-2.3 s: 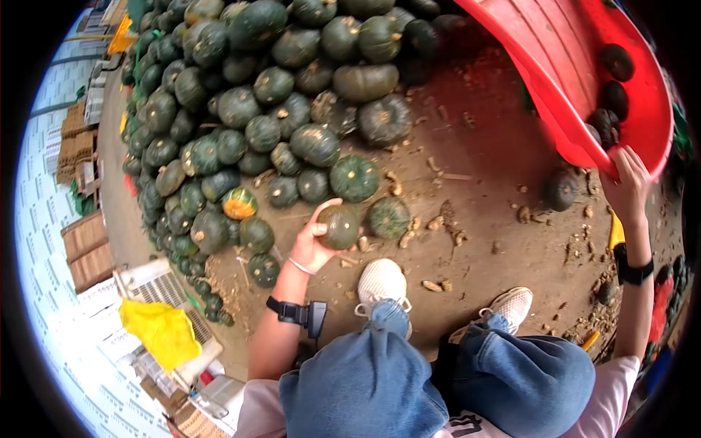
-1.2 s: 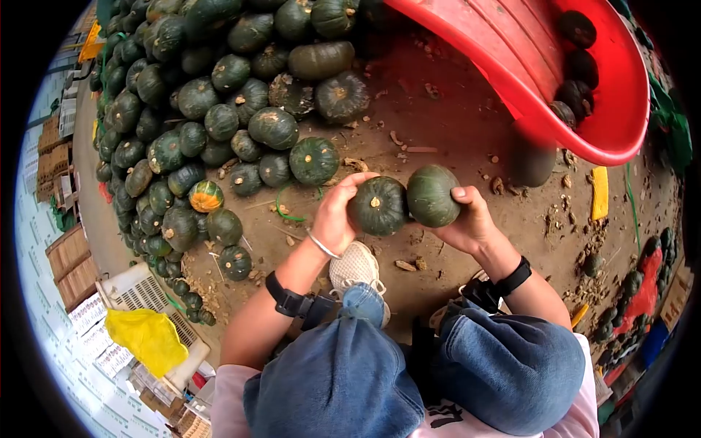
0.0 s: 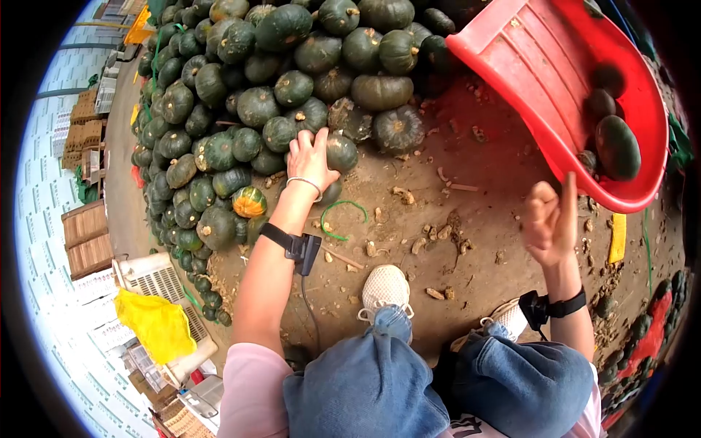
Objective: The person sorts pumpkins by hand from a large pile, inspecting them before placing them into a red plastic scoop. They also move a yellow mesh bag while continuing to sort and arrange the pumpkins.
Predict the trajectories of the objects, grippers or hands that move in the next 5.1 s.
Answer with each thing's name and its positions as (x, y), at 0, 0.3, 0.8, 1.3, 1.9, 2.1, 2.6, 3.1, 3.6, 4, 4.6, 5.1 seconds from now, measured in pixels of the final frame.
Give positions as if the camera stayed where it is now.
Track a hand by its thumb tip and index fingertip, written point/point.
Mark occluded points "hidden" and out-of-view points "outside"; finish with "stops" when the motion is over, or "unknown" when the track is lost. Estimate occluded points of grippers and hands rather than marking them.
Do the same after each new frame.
speckled green pumpkin: (338, 153) (397, 188) (625, 133) hidden hidden hidden hidden hidden hidden hidden hidden hidden
grey-green ribbed pumpkin: (398, 129) (398, 129) (396, 120) (448, 181) (641, 113) (639, 125) hidden hidden hidden hidden hidden hidden
flat olive-green pumpkin: (381, 91) (381, 91) (381, 91) (381, 91) (392, 93) (405, 103) (538, 209) (574, 98) stops
round green pumpkin: (363, 48) (363, 48) (363, 48) (363, 48) (363, 48) (363, 48) (363, 48) (363, 48) (416, 226) (595, 142) hidden hidden
round dark green pumpkin: (279, 134) (279, 134) (279, 134) (279, 134) (279, 134) (279, 134) (279, 134) (306, 150) (346, 187) (636, 168) hidden hidden
dark green pumpkin: (563, 209) (563, 209) (563, 209) (563, 209) (563, 209) (563, 209) (563, 209) (563, 209) (563, 209) (563, 209) (551, 224) (538, 241)
small dark green pumpkin: (328, 191) (328, 191) (328, 191) (328, 191) (328, 191) (328, 191) (328, 191) (328, 191) (328, 191) (328, 191) (342, 193) (463, 161)
left hand: (333, 173)/(322, 131) (401, 206)/(380, 187) (409, 146)/(418, 115) (425, 159)/(441, 152) (389, 107)/(384, 75) (400, 92)/(404, 79) (346, 165)/(327, 138) (292, 140)/(299, 129) (341, 168)/(351, 159) (446, 96)/(461, 86) (351, 197)/(340, 177) (477, 163)/(463, 135)
right hand: (572, 174)/(538, 187) (462, 230)/(456, 211) (565, 201)/(500, 215) (491, 221)/(473, 209) (584, 178)/(538, 174) (528, 203)/(504, 197) (576, 218)/(530, 186) (438, 270)/(420, 229) (417, 250)/(417, 199) (640, 204)/(589, 150) (554, 221)/(557, 207) (571, 230)/(531, 203)

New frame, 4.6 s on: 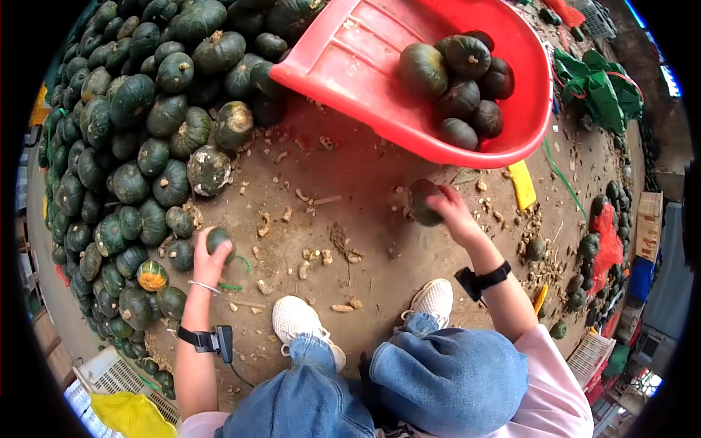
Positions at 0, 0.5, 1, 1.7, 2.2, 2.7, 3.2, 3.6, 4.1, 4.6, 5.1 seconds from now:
dark green pumpkin: (427, 203) (401, 229) (453, 251) hidden hidden hidden hidden hidden hidden hidden hidden
small dark green pumpkin: (219, 243) (272, 188) hidden hidden hidden hidden hidden hidden hidden hidden hidden
small dark green pumpkin: (182, 254) (182, 254) (210, 259) (278, 267) (337, 226) hidden hidden hidden hidden hidden hidden
small scarred green pumpkin: (180, 221) (180, 221) (180, 221) (180, 221) (259, 222) hidden hidden hidden hidden hidden hidden
smooth olive-green pumpkin: (172, 302) (172, 302) (172, 302) (172, 302) (172, 302) (168, 298) (324, 246) (490, 89) hidden hidden hidden
small dark green pumpkin: (185, 335) (185, 335) (185, 335) (185, 335) (185, 335) (185, 335) (185, 335) (202, 313) (491, 81) hidden hidden
round dark green pumpkin: (152, 155) (152, 155) (152, 155) (152, 155) (152, 155) (152, 155) (152, 155) (152, 155) (152, 155) (240, 222) hidden
left hand: (226, 245)/(214, 229) (279, 186)/(279, 158) (203, 237)/(189, 212) (271, 290)/(243, 233) (260, 227)/(242, 209) (185, 296)/(158, 287) (206, 309)/(186, 285) (218, 318)/(190, 295) (164, 186)/(135, 163) (250, 249)/(238, 195) (189, 197)/(163, 160)
right hand: (429, 199)/(433, 182) (436, 205)/(384, 194) (467, 242)/(448, 231) (336, 214)/(310, 232) (350, 209)/(314, 218) (446, 148)/(404, 138) (331, 201)/(300, 219) (341, 204)/(317, 227) (442, 221)/(352, 210) (309, 225)/(292, 226) (369, 177)/(337, 194)

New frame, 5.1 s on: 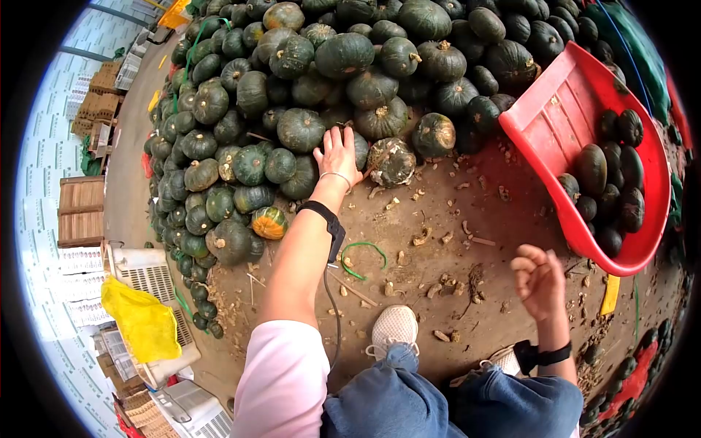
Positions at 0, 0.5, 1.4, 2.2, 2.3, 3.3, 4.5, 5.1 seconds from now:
ribbed blue-green pumpkin: (348, 150) (401, 272) (485, 295) hidden hidden hidden hidden hidden
dark green pumpkin: hidden hidden hidden (281, 363) (280, 366) (295, 271) hidden hidden
ribbed dark green pumpkin: hidden hidden hidden (255, 244) (255, 244) (255, 244) (331, 264) (610, 227)
orange and green pumpkin: (268, 222) (268, 222) (268, 222) (268, 222) (268, 222) (268, 222) (268, 222) (319, 234)
left hand: (357, 175)/(347, 128) (375, 260)/(409, 240) (484, 324)/(506, 279) (296, 379)/(279, 355) (302, 382)/(289, 361) (271, 282)/(308, 229) (273, 243)/(266, 232) (318, 234)/(320, 216)
right hand: (552, 248)/(524, 249) (474, 293)/(470, 270) (500, 264)/(473, 269) (499, 285)/(504, 285) (497, 290)/(499, 285) (295, 293)/(302, 231) (294, 264)/(309, 240) (395, 229)/(388, 221)

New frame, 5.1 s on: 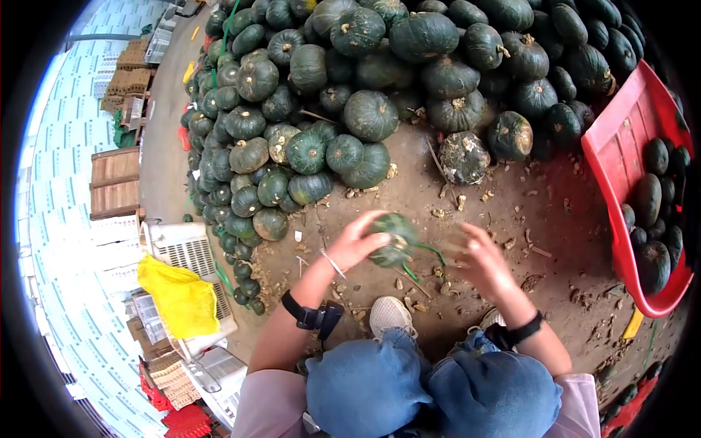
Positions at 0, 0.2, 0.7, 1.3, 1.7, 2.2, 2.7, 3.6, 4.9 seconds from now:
orange and green pumpkin: (391, 240) (495, 240) (588, 224) (665, 204) stops
round dark green pumpkin: (344, 153) (344, 153) (306, 191) (386, 236) (369, 259) hidden hidden hidden hidden
small dark green pumpkin: hidden hidden hidden (452, 248) (452, 248) (509, 275) (655, 245) hidden hidden
teal striped pumpkin: (306, 152) (306, 152) (306, 152) (306, 152) (306, 152) (306, 152) (310, 196) (395, 263) (644, 130)
large grey-green pumpkin: (370, 115) (370, 115) (370, 115) (370, 115) (370, 115) (370, 115) (370, 115) (370, 115) (439, 255)
left hand: (389, 239)/(389, 215) (330, 171)/(313, 139) (285, 184)/(314, 176) (362, 212)/(382, 204) (365, 265)/(370, 240) (317, 346)/(318, 333) (318, 210)/(306, 176) (387, 264)/(399, 230) (430, 279)/(445, 230)
right hand: (471, 243)/(460, 228) (527, 223)/(493, 211) (493, 239)/(476, 238) (368, 261)/(393, 205) (415, 274)/(411, 233) (505, 292)/(519, 256) (654, 279)/(645, 222) (407, 262)/(415, 228) (441, 236)/(444, 230)

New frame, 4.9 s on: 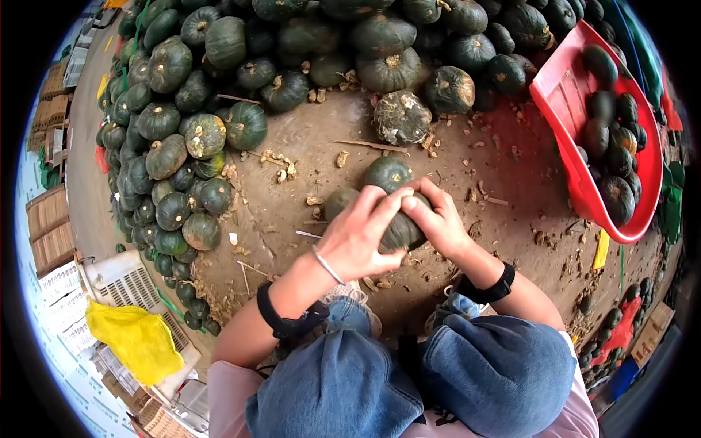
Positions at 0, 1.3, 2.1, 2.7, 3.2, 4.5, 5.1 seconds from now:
green pumpkin with yellow patch: (388, 175) (388, 175) (388, 175) (369, 196) (394, 225) hidden hidden
large dark green pumpkin: (343, 206) (343, 206) (395, 223) (592, 95) hidden hidden hidden
large grey-green pumpkin: (400, 222) (314, 230) hidden hidden hidden hidden hidden
brownish-green pumpkin: (202, 231) (202, 231) (202, 231) (202, 231) (202, 231) (319, 232) (628, 174)
deep green pumpkin: (171, 241) (171, 241) (171, 241) (171, 241) (171, 241) (171, 241) (187, 244)
left hand: (399, 249)/(408, 190) (312, 236)/(305, 195) (327, 221)/(325, 190) (341, 171)/(376, 162) (396, 215)/(392, 193) (236, 243)/(264, 220) (178, 245)/(177, 240)
right hand: (402, 199)/(402, 193) (416, 188)/(415, 201) (427, 194)/(393, 197) (437, 205)/(431, 192) (408, 197)/(398, 196) (302, 234)/(301, 207) (606, 187)/(594, 169)

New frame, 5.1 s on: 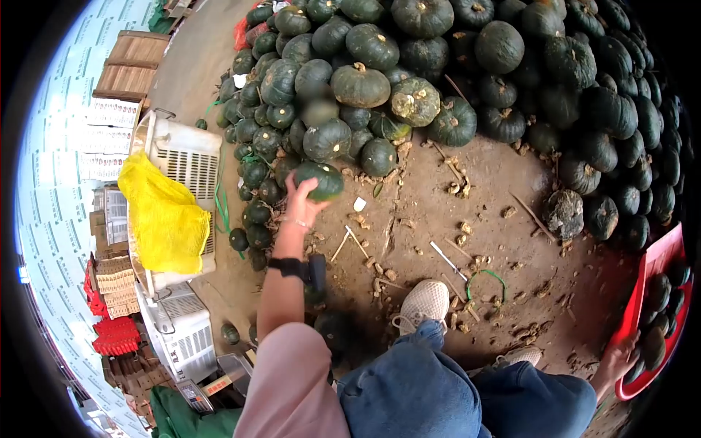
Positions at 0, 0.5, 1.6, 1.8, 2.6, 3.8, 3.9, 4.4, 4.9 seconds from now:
deep green pumpkin: (318, 181) (499, 282) hidden hidden hidden hidden hidden hidden hidden
small dark green pumpkin: (378, 157) (378, 157) (383, 159) (410, 163) (598, 304) hidden hidden hidden hidden
yellow mottled pumpkin: (415, 102) (415, 102) (415, 102) (415, 102) (421, 100) (541, 215) stops
small grey-green pumpkin: hidden hidden hidden hidden hidden (571, 278) (568, 279) (379, 261) hidden
left hand: (313, 178)/(303, 168) (489, 266)/(486, 237) (395, 175)/(388, 143) (417, 170)/(400, 148) (427, 121)/(430, 80) (575, 278)/(577, 253) (571, 288)/(576, 252) (388, 262)/(389, 242) (490, 235)/(502, 214)
right hand: (636, 349)/(638, 332) (516, 280)/(509, 249) (646, 346)/(647, 324) (604, 300)/(589, 294) (618, 297)/(601, 280) (602, 308)/(600, 283) (595, 305)/(594, 280) (572, 249)/(587, 221) (591, 215)/(595, 205)

